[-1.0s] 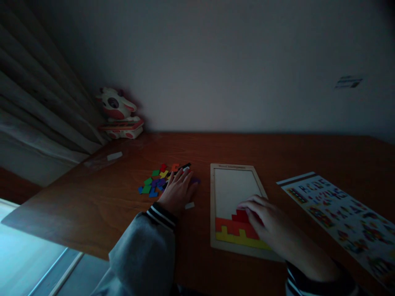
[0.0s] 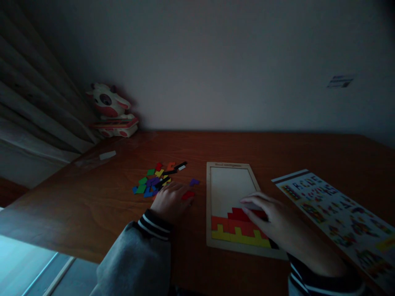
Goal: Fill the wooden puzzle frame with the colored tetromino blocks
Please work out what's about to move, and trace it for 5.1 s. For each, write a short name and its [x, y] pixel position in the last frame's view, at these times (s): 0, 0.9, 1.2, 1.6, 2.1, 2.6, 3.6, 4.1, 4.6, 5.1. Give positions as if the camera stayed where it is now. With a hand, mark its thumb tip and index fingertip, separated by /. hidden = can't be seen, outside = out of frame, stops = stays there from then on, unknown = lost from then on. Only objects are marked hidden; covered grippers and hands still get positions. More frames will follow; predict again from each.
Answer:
red puzzle block: [188, 195] [190, 193] [189, 193] [190, 194] [194, 198] [222, 214] [223, 205] [217, 204] [226, 202] [229, 209]
left hand: [190, 195]/[191, 191] [190, 194]/[193, 192] [189, 194]/[193, 192] [190, 194]/[193, 193] [192, 197]/[200, 194] [218, 214]/[222, 215] [214, 211]/[222, 209] [220, 209]/[220, 200] [225, 216]/[225, 205] [225, 221]/[231, 216]
right hand: [248, 207]/[241, 206] [240, 208]/[244, 195] [237, 208]/[243, 193] [241, 207]/[244, 193] [240, 201]/[242, 190] [232, 204]/[225, 197] [228, 203]/[223, 201] [221, 207]/[220, 200] [232, 196]/[228, 196] [233, 200]/[228, 201]

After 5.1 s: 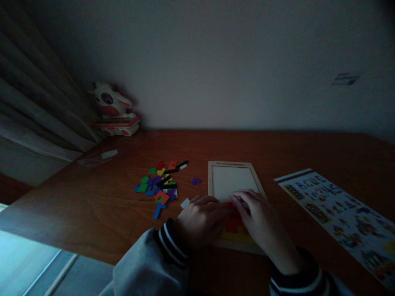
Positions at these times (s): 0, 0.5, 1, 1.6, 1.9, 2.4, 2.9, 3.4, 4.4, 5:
red puzzle block: [160, 166] [160, 166] [160, 166] [161, 166] [161, 165] [162, 163] [185, 165] [226, 193] [221, 201] [218, 205]
left hand: [227, 220]/[233, 215] [225, 224]/[231, 226] [198, 193]/[205, 186] [165, 166]/[162, 163] [165, 166]/[164, 163] [166, 162]/[164, 159] [188, 167]/[187, 162] [231, 193]/[229, 188] [220, 203]/[226, 200] [215, 199]/[218, 201]
right hand: [235, 198]/[230, 200] [235, 202]/[232, 202] [234, 203]/[230, 203] [233, 204]/[231, 203] [261, 189]/[259, 185] [278, 184]/[274, 182] [270, 187]/[267, 184] [236, 201]/[230, 193] [228, 202]/[223, 198] [230, 207]/[220, 199]

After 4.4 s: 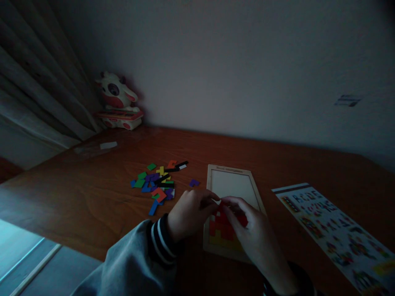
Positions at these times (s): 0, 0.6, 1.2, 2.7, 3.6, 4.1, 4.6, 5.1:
red puzzle block: [219, 206] [214, 209] [216, 213] hidden hidden [212, 222] stops
left hand: [217, 207]/[223, 205] [212, 203]/[214, 205] [213, 208]/[217, 209] [224, 221]/[230, 221] [221, 217]/[227, 217] [176, 198]/[160, 174] [178, 203]/[161, 177] [170, 192]/[159, 174]
right hand: [226, 207]/[221, 203] [227, 213]/[216, 203] [227, 214]/[216, 206] [250, 210]/[249, 221] [251, 212]/[248, 219] [256, 212]/[252, 205] [205, 224]/[202, 202] [171, 199]/[173, 184]

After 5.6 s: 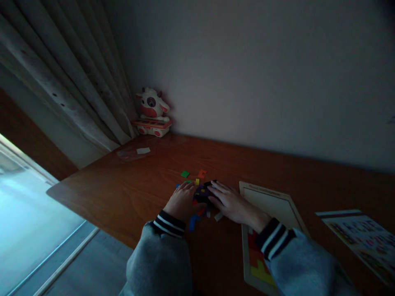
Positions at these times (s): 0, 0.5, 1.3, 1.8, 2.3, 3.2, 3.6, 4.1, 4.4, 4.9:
long black puzzle block: [210, 183] [210, 192] [210, 189] [208, 192] [204, 187] [237, 203] [273, 226] [281, 239] [283, 239] [284, 244]
yellow T-shaped puzzle block: [197, 182] [200, 190] [201, 185] stops
left hand: [206, 205]/[203, 187] [203, 197]/[202, 185] unknown
right hand: [209, 197]/[207, 187] [214, 193]/[209, 188] [215, 191]/[214, 189] [212, 197]/[212, 195] [209, 195]/[209, 189] [250, 206]/[249, 202] [298, 233]/[289, 229] [305, 240]/[297, 240] [308, 243]/[298, 242] [313, 246]/[302, 249]

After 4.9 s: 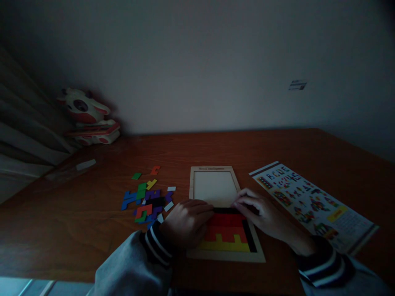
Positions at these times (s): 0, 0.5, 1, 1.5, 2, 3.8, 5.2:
long black puzzle block: [225, 210] [227, 210] [214, 211] stops
left hand: [203, 222]/[217, 217] [206, 222]/[219, 219] [169, 191]/[176, 187] [142, 196]/[144, 191] [163, 201]/[157, 193] [148, 207]/[148, 202] [161, 196]/[165, 191]
right hand: [237, 205]/[234, 210] [238, 200]/[236, 209] [239, 197]/[235, 199] [228, 194]/[226, 189] [217, 204]/[216, 200] [224, 201]/[223, 197] [223, 201]/[223, 197]

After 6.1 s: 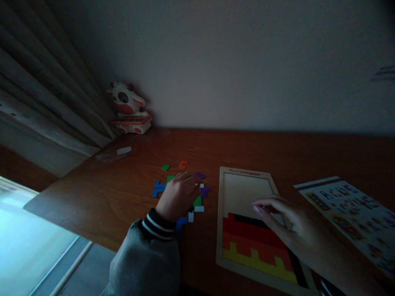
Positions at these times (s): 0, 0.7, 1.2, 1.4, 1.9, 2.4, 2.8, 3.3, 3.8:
yellow puzzle block: [195, 188] [235, 202] [230, 205] [231, 205] [230, 208] [228, 209] stops
yellow T-shaped puzzle block: [179, 177] [179, 177] [179, 177] [179, 177] [179, 177] [179, 177] [179, 177] [188, 187] [188, 191]
left hand: [198, 185]/[203, 184] [227, 202]/[239, 200] [231, 210]/[232, 208] [235, 213]/[231, 209] [230, 211]/[232, 210] [219, 205]/[224, 203] [176, 182]/[176, 177] [184, 190]/[194, 184] [191, 193]/[197, 187]
right hand: [257, 209]/[253, 209] [246, 203]/[239, 194] [248, 200]/[243, 197] [251, 200]/[246, 198] [253, 199]/[249, 199] [257, 200]/[253, 200] [257, 201]/[252, 200] [259, 201]/[255, 199] [261, 199]/[258, 199]

